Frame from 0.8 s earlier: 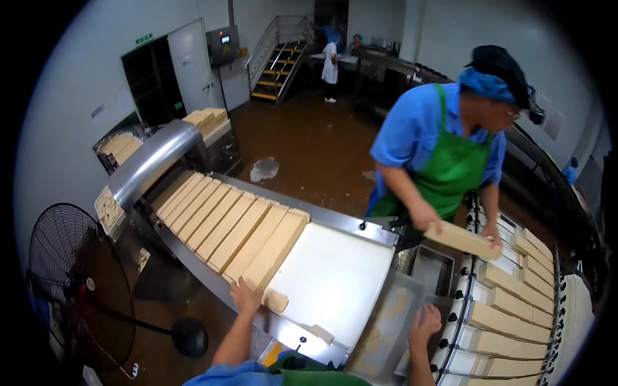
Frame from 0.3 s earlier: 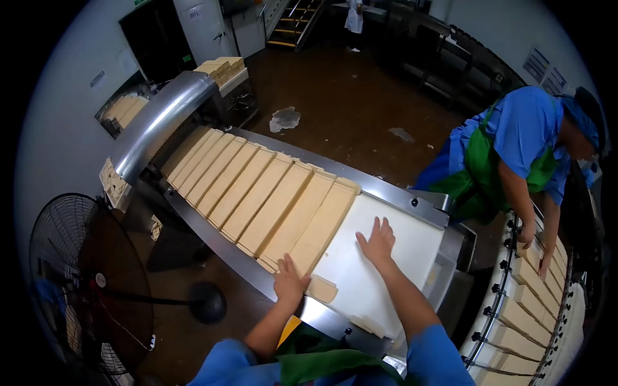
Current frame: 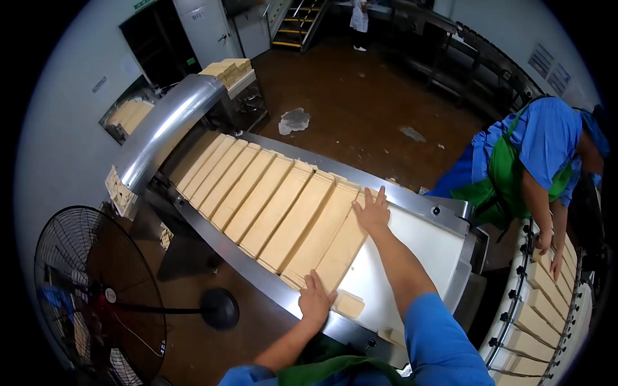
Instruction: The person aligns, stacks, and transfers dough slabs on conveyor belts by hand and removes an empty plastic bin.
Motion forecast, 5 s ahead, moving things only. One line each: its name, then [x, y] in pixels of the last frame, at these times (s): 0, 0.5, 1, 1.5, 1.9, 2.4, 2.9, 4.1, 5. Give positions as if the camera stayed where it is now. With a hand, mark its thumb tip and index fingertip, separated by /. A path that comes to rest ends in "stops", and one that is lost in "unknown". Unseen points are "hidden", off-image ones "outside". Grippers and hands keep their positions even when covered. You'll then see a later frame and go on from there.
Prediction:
long beige dough slab: [345, 247] [390, 267] [478, 329] outside outside hidden hidden hidden outside
long beige dough slab: [296, 220] [296, 220] [296, 220] [296, 220] [296, 220] [296, 220] [296, 220] [334, 245] [446, 311]
left hand: [336, 293]/[310, 272] [361, 308]/[346, 279] [430, 340]/[440, 314] outside outside [471, 360]/[484, 350] [356, 304]/[339, 292] [323, 292]/[299, 271] [414, 338]/[422, 315]
right hand: [353, 205]/[369, 190] [408, 232]/[432, 225] [502, 325]/[512, 332] outside outside [505, 368]/[507, 361] [467, 335]/[469, 332] [341, 207]/[359, 192] [484, 317]/[495, 322]

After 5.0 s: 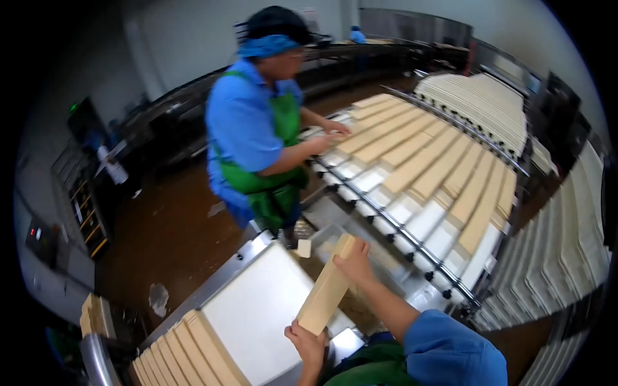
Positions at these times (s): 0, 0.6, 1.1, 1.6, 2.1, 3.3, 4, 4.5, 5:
long beige dough slab: [326, 285] [481, 265] [487, 252] [491, 242] [486, 246] hidden hidden [492, 238] [492, 238]
long beige dough slab: hidden hidden hidden hidden hidden [218, 346] [221, 347] [273, 310] [379, 247]
left hand: [322, 330]/[297, 320] [459, 313]/[470, 295] [471, 291]/[481, 278] [471, 277]/[485, 267] [426, 273]/[430, 259] [251, 376]/[231, 384] [252, 372]/[230, 379] [290, 356]/[266, 346] [356, 288]/[339, 267]
right hand: [336, 259]/[355, 242] [489, 236]/[495, 235] [493, 219]/[496, 221] [493, 212]/[501, 210] [493, 206]/[499, 204] [267, 316]/[260, 302] [196, 331]/[194, 313] [255, 287]/[263, 263] [401, 213]/[420, 207]

